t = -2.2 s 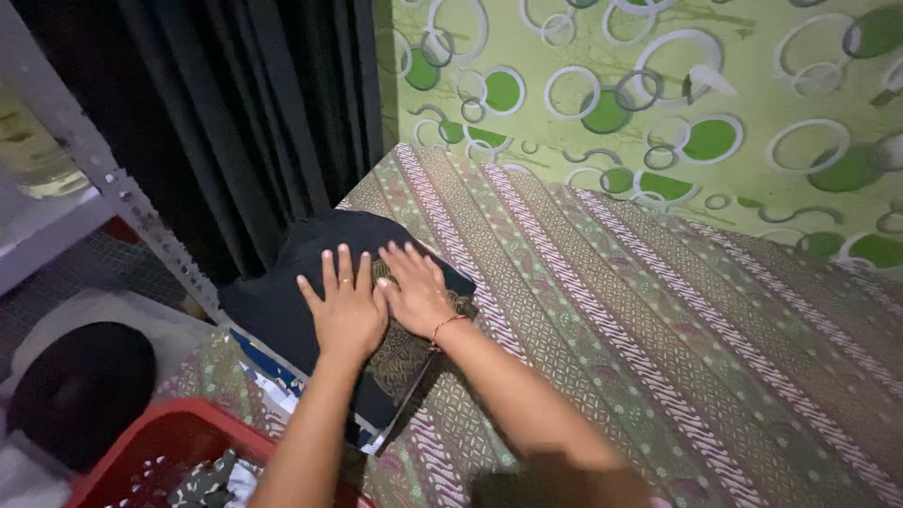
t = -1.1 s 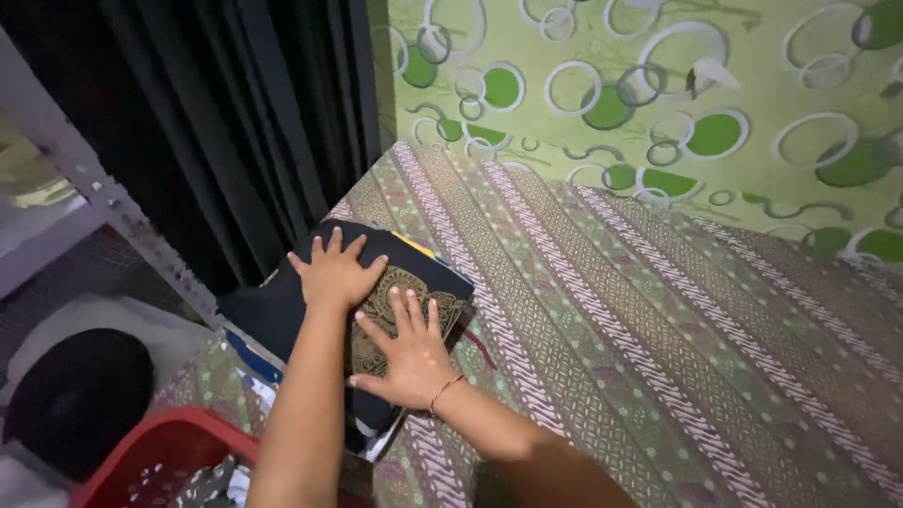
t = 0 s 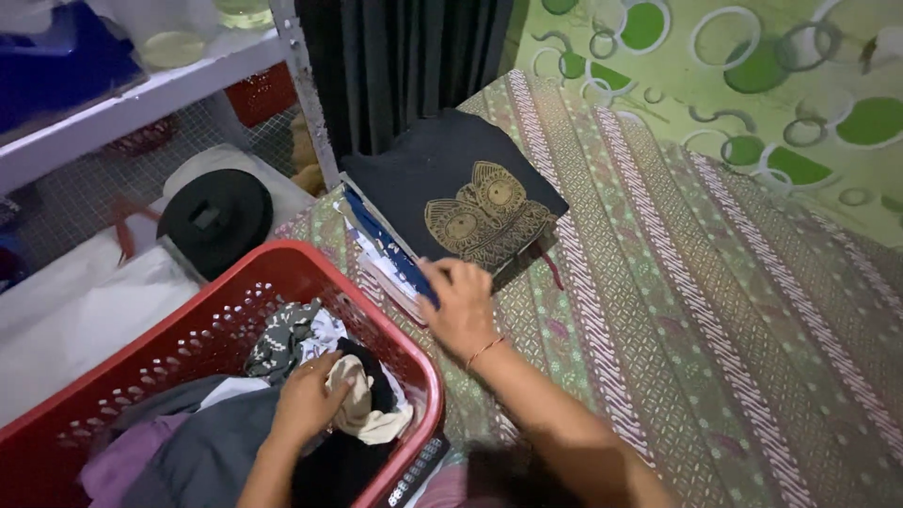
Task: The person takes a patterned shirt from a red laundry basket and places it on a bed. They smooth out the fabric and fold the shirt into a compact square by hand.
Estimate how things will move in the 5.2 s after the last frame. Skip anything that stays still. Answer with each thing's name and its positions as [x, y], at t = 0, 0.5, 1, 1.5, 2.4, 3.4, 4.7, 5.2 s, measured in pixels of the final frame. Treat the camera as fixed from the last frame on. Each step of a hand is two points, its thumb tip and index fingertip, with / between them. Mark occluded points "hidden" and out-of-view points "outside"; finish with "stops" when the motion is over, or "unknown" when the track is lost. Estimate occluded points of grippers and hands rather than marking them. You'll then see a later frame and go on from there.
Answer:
gray-green garment with white zigzags: [281, 339] [281, 339] [281, 339] [290, 310] [351, 327] [306, 328] [336, 370] [447, 339]
small cream cloth: [361, 402] [347, 386] [350, 376] [346, 373] [395, 415] hidden hidden hidden
white garment with blue print: [322, 336] [322, 336] [322, 336] [322, 336] [362, 396] [306, 366] stops
left hand: [347, 383]/[337, 355] [342, 401]/[325, 374] [335, 365]/[323, 336] [311, 343]/[308, 347] [344, 372]/[313, 333] [276, 351]/[280, 316] [358, 349]/[362, 323] [396, 378]/[360, 328]
right hand: [419, 294]/[420, 259] [363, 362]/[356, 353] [361, 384]/[354, 371] [369, 385]/[358, 373] [385, 342]/[383, 346] [350, 352]/[368, 272] [370, 359]/[361, 345] [516, 270]/[511, 263]

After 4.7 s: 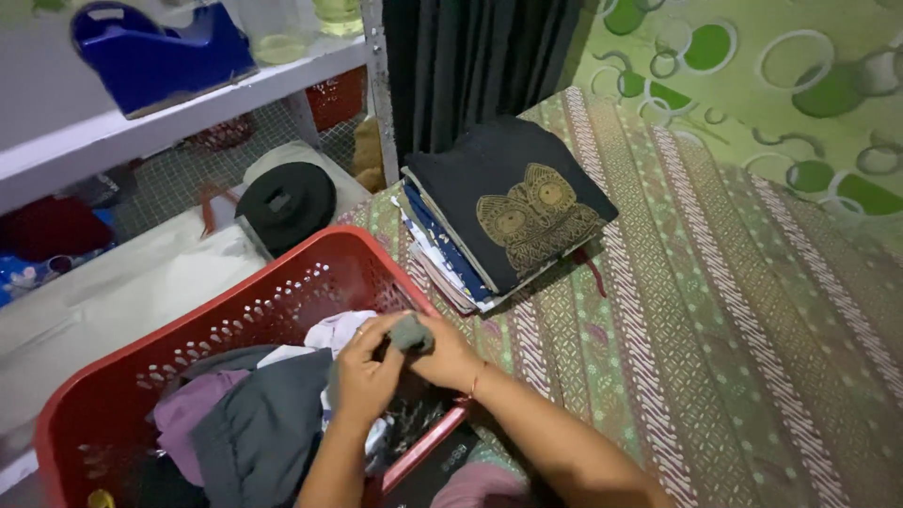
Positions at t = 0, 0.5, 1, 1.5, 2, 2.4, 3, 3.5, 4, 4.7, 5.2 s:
gray-green garment with white zigzags: [404, 346] [479, 333] [575, 366] [716, 394] [830, 403] [795, 400] [788, 441] [752, 443] [775, 432] [742, 418] [739, 430]
left hand: [401, 343]/[407, 320] [425, 380]/[397, 329] [426, 393]/[426, 380] [581, 327]/[578, 317] [705, 321]/[710, 276] outside/[775, 484] [704, 484]/[698, 486] [692, 464]/[687, 418] [668, 496]/[685, 492] [639, 478]/[654, 436] [638, 486]/[652, 443]
right hand: [409, 355]/[402, 341] [555, 285]/[550, 278] [773, 346]/[746, 338] outside outside outside outside outside outside [743, 500]/[731, 475] [735, 492]/[731, 469]

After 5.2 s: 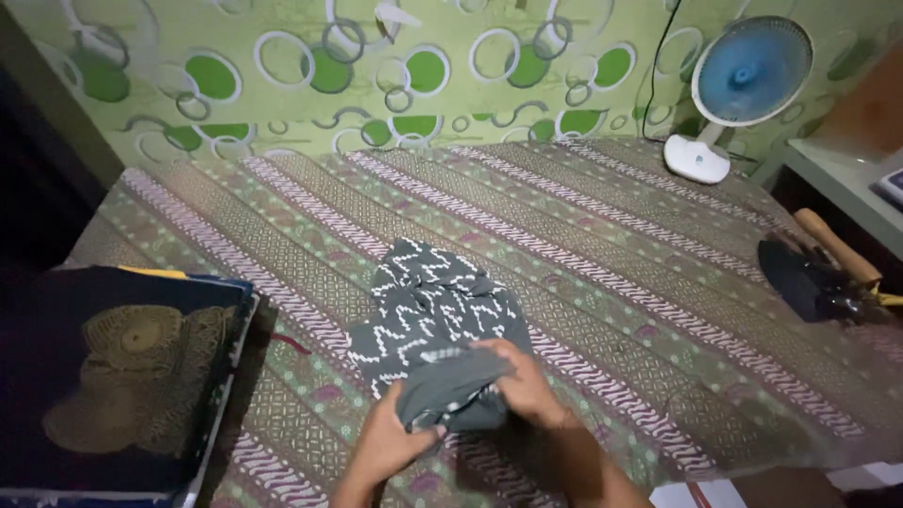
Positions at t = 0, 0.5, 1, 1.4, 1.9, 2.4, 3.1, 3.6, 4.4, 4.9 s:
gray-green garment with white zigzags: [440, 333] [442, 342] [439, 340] [446, 345] [437, 346] [434, 346] [434, 350] [440, 352] [475, 359] [469, 358]
left hand: [436, 434]/[421, 391] [413, 409]/[407, 396] [379, 392]/[379, 365] [435, 410]/[421, 377] [369, 361]/[403, 358] [387, 396]/[391, 370] [377, 388]/[379, 362] [392, 414]/[407, 375] [360, 387]/[352, 378] [392, 384]/[370, 365]
right hand: [480, 364]/[470, 350] [466, 391]/[453, 377] [478, 418]/[474, 400] [457, 414]/[455, 402] [465, 355]/[480, 304] [500, 350]/[499, 354] [493, 382]/[496, 382] [460, 404]/[463, 374] [604, 351]/[630, 341] [508, 405]/[501, 391]

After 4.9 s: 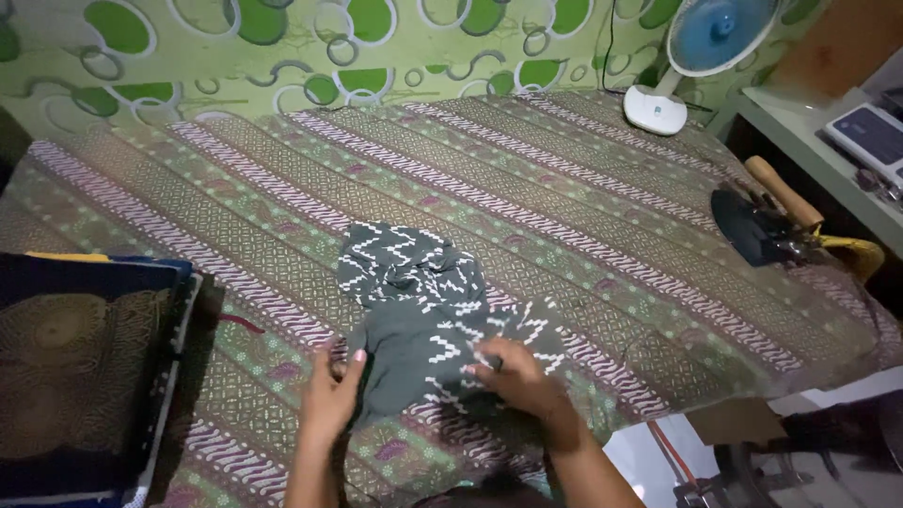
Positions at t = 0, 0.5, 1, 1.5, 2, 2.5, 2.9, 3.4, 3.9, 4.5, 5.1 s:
gray-green garment with white zigzags: [437, 327] [430, 337] [420, 281] [436, 295] [435, 321] [444, 313] [444, 305] [442, 340] [435, 347] [441, 353] [445, 352]
left hand: [359, 358]/[335, 341] [401, 349]/[376, 338] [362, 279]/[345, 254] [390, 341]/[352, 313] [362, 324]/[365, 320] [416, 370]/[406, 370] [439, 370]/[412, 319] [427, 370]/[416, 360] [414, 376]/[414, 352] [401, 383]/[392, 351] [395, 365]/[397, 330]
right hand: [477, 372]/[470, 358] [471, 372]/[481, 305] [494, 269]/[482, 250] [529, 349]/[517, 341] [494, 373]/[481, 363] [472, 343]/[469, 327] [483, 307]/[478, 303] [475, 343]/[465, 331] [464, 352]/[454, 343] [473, 340]/[460, 325] [468, 353]/[453, 319]

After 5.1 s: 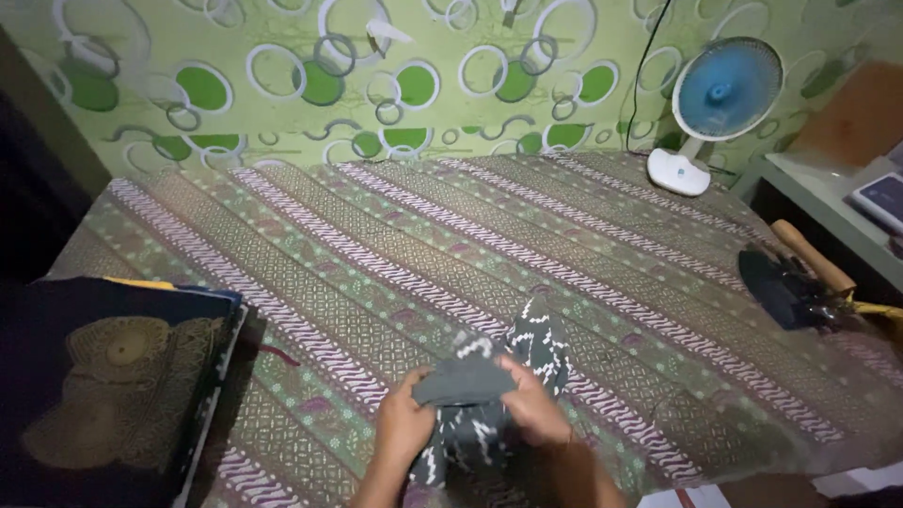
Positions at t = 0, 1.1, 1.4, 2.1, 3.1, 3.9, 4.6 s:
gray-green garment with white zigzags: [473, 395] [483, 406] [478, 412] [452, 393] [482, 391] [468, 404] [478, 274]
left hand: [423, 405]/[427, 371] [443, 421]/[444, 390] [440, 413]/[433, 388] [400, 373]/[415, 369] [348, 377]/[344, 404] [375, 361]/[389, 369] [383, 327]/[378, 334]
right hand: [496, 397]/[481, 362] [504, 384]/[489, 362] [481, 381]/[478, 348] [506, 354]/[501, 345] [644, 345]/[651, 332] [530, 371]/[526, 337] [592, 296]/[594, 294]

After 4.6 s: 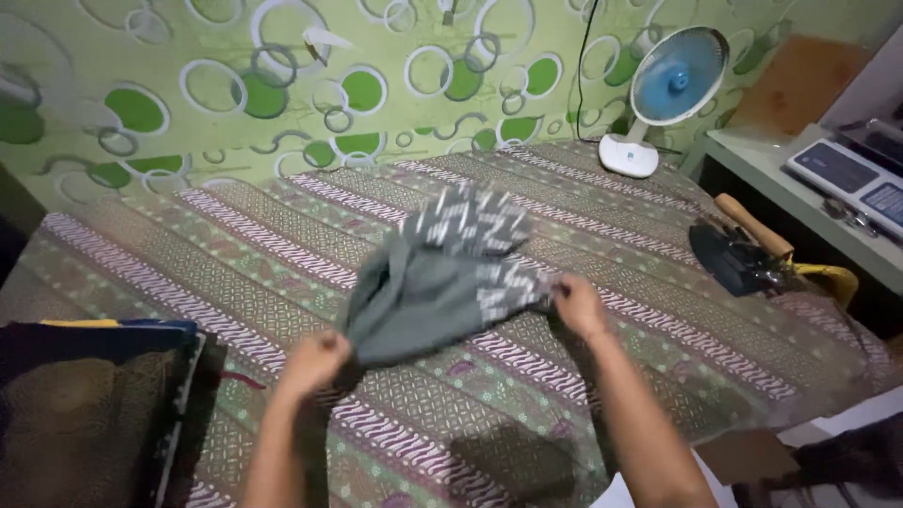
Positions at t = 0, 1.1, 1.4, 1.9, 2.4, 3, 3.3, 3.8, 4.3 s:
gray-green garment with white zigzags: [440, 279] [449, 319] [471, 316] [479, 319] [475, 327] [451, 345] [457, 348] [446, 350] [454, 322]
left hand: [348, 343]/[345, 350] [394, 364]/[378, 364] [377, 372]/[377, 370] [429, 389]/[430, 387] [363, 348]/[364, 333] [299, 369]/[306, 363] [377, 420]/[388, 415] [341, 455]/[344, 419] [359, 334]/[360, 305]
right hand: [555, 289]/[556, 287] [529, 326]/[532, 323] [615, 306]/[608, 296] [453, 376]/[450, 367] [516, 360]/[504, 350] [451, 476]/[420, 434] [423, 450]/[411, 425] [556, 330]/[587, 299] [579, 292]/[572, 296]

